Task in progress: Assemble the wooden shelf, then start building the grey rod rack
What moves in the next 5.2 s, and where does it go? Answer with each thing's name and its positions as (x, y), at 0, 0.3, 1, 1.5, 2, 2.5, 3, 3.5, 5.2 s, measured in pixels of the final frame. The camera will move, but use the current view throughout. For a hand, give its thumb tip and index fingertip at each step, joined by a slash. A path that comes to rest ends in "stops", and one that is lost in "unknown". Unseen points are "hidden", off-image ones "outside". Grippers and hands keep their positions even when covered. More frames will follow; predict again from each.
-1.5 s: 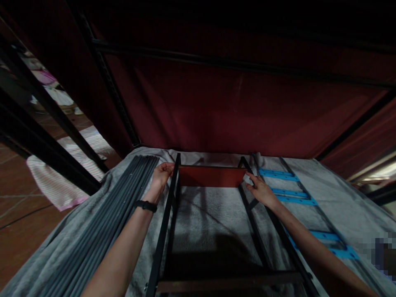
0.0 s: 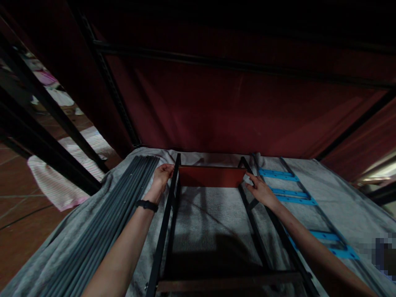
left hand: (176, 166)/(174, 168) (177, 166)/(174, 167) (174, 167)/(175, 168) (173, 167)/(176, 168) (172, 169)/(176, 168) (170, 171)/(176, 170) (170, 171)/(174, 171) (173, 168)/(176, 166) (181, 164)/(179, 167)
right hand: (248, 184)/(246, 173) (248, 184)/(246, 173) (248, 184)/(246, 173) (248, 184)/(246, 173) (248, 184)/(246, 173) (248, 184)/(246, 173) (248, 184)/(246, 174) (248, 184)/(246, 173) (246, 168)/(247, 168)

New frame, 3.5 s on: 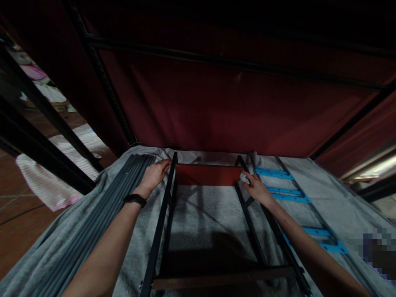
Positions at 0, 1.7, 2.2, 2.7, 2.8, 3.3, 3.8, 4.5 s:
two-tier wooden shelf with black metal frame: (211, 222) (214, 219) (220, 218) (227, 192) (228, 187) (233, 191) (236, 202) (233, 200)
left hand: (169, 167)/(172, 165) (177, 162)/(175, 166) (175, 154)/(171, 154) (160, 135)/(156, 129) (159, 135)/(155, 128) (161, 168)/(150, 155) (143, 191)/(130, 177) (140, 189)/(130, 180)
right hand: (244, 182)/(242, 172) (243, 167)/(243, 167) (262, 158)/(266, 160) (318, 133)/(309, 134) (332, 133)/(318, 132) (354, 168)/(327, 161) (358, 195)/(325, 182) (333, 198)/(308, 184)

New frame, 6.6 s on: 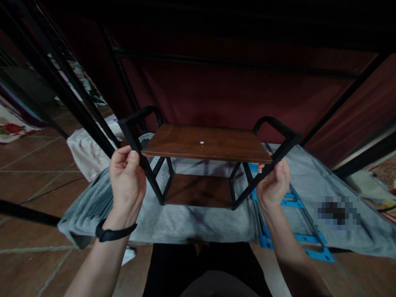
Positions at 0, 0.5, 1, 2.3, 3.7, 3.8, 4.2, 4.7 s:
two-tier wooden shelf with black metal frame: (202, 166) (203, 162) (201, 171) (193, 174) (197, 171) (197, 171) (195, 172) (199, 172)
left hand: (138, 151)/(132, 150) (128, 152)/(119, 150) (129, 164)/(121, 162) (123, 167)/(118, 160) (130, 165)/(119, 157) (130, 165)/(119, 157) (133, 164)/(124, 154) (143, 163)/(136, 151)
right hand: (281, 161)/(275, 159) (295, 157)/(284, 157) (284, 172)/(274, 170) (274, 168)/(266, 163) (271, 168)/(260, 159) (271, 168)/(260, 159) (268, 168)/(257, 160) (273, 169)/(262, 159)

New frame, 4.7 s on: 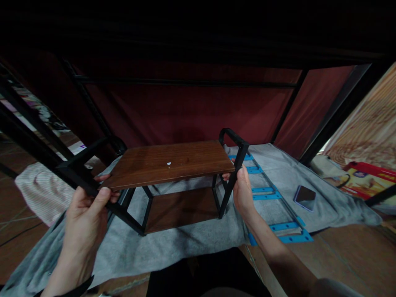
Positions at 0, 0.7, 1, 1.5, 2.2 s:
left hand: (113, 189)/(105, 177) (116, 188)/(107, 176) (114, 188)/(106, 177) (108, 190)/(99, 177) (103, 191)/(96, 177)
right hand: (241, 169)/(232, 162) (231, 142)/(228, 141) (225, 143)/(224, 143) (220, 140)/(220, 144) (218, 139)/(218, 146)

